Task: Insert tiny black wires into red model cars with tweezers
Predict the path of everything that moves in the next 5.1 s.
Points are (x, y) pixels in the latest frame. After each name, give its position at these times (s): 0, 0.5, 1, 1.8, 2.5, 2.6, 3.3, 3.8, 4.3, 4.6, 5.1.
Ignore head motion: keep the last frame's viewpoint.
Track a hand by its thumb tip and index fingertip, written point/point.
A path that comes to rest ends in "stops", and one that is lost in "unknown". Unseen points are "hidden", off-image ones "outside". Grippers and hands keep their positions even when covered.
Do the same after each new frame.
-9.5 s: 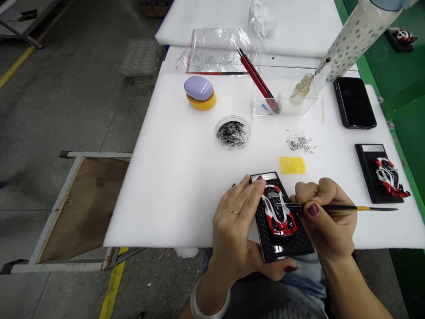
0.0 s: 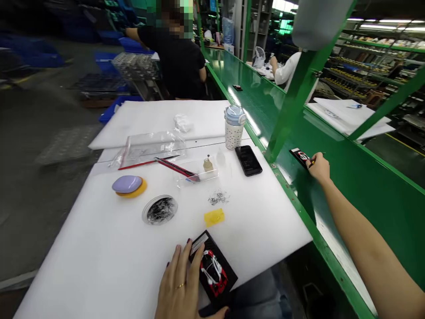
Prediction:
black tweezers with yellow band: (317, 158) (311, 192) (240, 184) (244, 244) (238, 192) (225, 171) (231, 171) (234, 189) (228, 196) (228, 196) (248, 178)
red model car on black base: (212, 269) (201, 269) (204, 269) (206, 266) (206, 266) (205, 267) (205, 270) stops
red model car on black base: (302, 159) (292, 183) (275, 195) stops
thin glue needle with dark ball end: (209, 159) (209, 159) (209, 159) (221, 251) (207, 173) (205, 163) (205, 158) stops
left hand: (212, 290)/(201, 247) (194, 298)/(193, 246) (198, 301)/(195, 247) (210, 308)/(195, 244) (210, 311)/(195, 245) (209, 315)/(195, 245) (209, 306)/(195, 245) (200, 290)/(196, 246) (194, 292)/(195, 246) (193, 295)/(195, 247) (201, 300)/(195, 246)
right hand: (307, 154)/(315, 160) (296, 188)/(307, 189) (229, 176)/(226, 178) (224, 231)/(234, 242) (214, 167)/(223, 178) (209, 156)/(217, 165) (213, 182)/(221, 182) (219, 191)/(220, 193) (216, 196)/(217, 201) (215, 196)/(217, 201) (228, 180)/(231, 184)

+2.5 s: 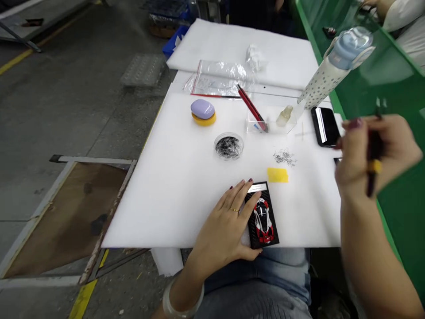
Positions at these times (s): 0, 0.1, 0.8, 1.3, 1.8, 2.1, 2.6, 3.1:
black tweezers with yellow band: (376, 155) (351, 122) (331, 130) (321, 154) (313, 159) (312, 160) (350, 148) (321, 144)
thin glue needle with dark ball end: (304, 120) (307, 106) (294, 105) stops
left hand: (256, 250)/(259, 193) (254, 252)/(259, 193) (256, 246)/(259, 193) (249, 230)/(258, 194) (242, 229)/(258, 194) (241, 230)/(257, 195) (248, 238)/(258, 194) (251, 246)/(260, 194)
right hand: (350, 108)/(345, 131) (341, 89)/(335, 111) (301, 136)/(302, 141) (301, 150)/(301, 153) (297, 155)/(298, 160) (297, 154)/(297, 160) (320, 140)/(317, 148) (298, 146)/(304, 152)

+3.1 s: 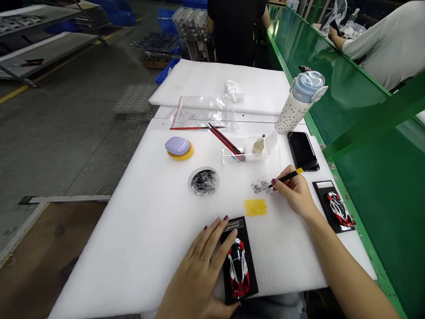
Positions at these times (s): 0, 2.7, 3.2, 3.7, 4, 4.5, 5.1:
black tweezers with yellow band: (292, 175) (326, 167) (323, 163) (346, 177) (351, 178) (285, 160) (300, 256)
thin glue needle with dark ball end: (262, 138) (262, 138) (262, 138) (262, 138) (262, 138) (262, 138) (256, 253)
right hand: (270, 179)/(279, 181) (313, 162)/(310, 166) (310, 160)/(308, 160) (335, 173)/(329, 172) (338, 171)/(330, 171) (274, 146)/(272, 147) (277, 226)/(293, 246)

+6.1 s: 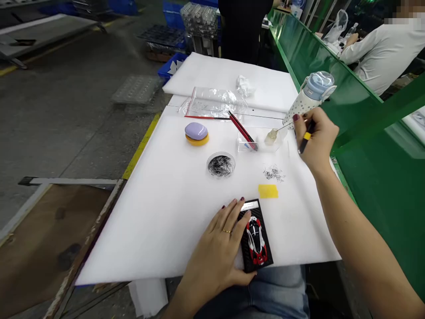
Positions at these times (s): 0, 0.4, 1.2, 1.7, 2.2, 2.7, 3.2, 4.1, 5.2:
black tweezers with yellow band: (307, 135) (347, 151) (302, 157) (308, 193) (311, 196) (298, 219) (295, 219) (296, 219) (340, 262)
red model car on black base: (255, 236) (256, 232) (256, 229) (255, 230) (256, 232) (249, 218) (247, 216) (249, 215) (307, 235)
left hand: (251, 271)/(250, 214) (251, 268)/(250, 214) (250, 263)/(249, 214) (249, 266)/(249, 214) (256, 276)/(248, 215) (262, 257)/(248, 207) (263, 260)/(248, 206) (269, 273)/(248, 205) (321, 278)/(280, 220)
right hand: (292, 113)/(301, 128) (350, 129)/(310, 133) (280, 159)/(288, 164) (284, 192)/(289, 195) (290, 195)/(293, 199) (283, 217)/(283, 222) (279, 218)/(280, 223) (279, 219)/(279, 223) (312, 240)/(326, 244)

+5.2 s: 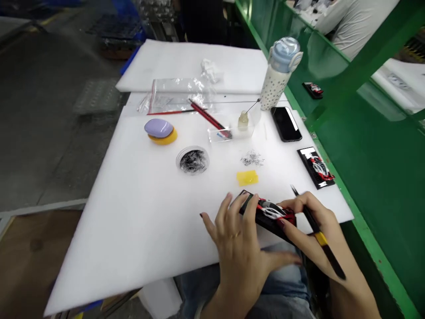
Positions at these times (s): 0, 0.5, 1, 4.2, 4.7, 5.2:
black tweezers with yellow band: (317, 232) (370, 205) (281, 247) (277, 163) (270, 166) (269, 133)
red model car on black base: (271, 214) outside outside hidden hidden hidden
red model car on black base: (317, 167) (317, 167) (249, 215) (234, 214) (234, 214) hidden
right hand: (290, 217)/(304, 217) (352, 191)/(365, 197) (266, 235)/(278, 243) (261, 149)/(262, 161) (257, 154)/(258, 164) (252, 123)/(253, 116)

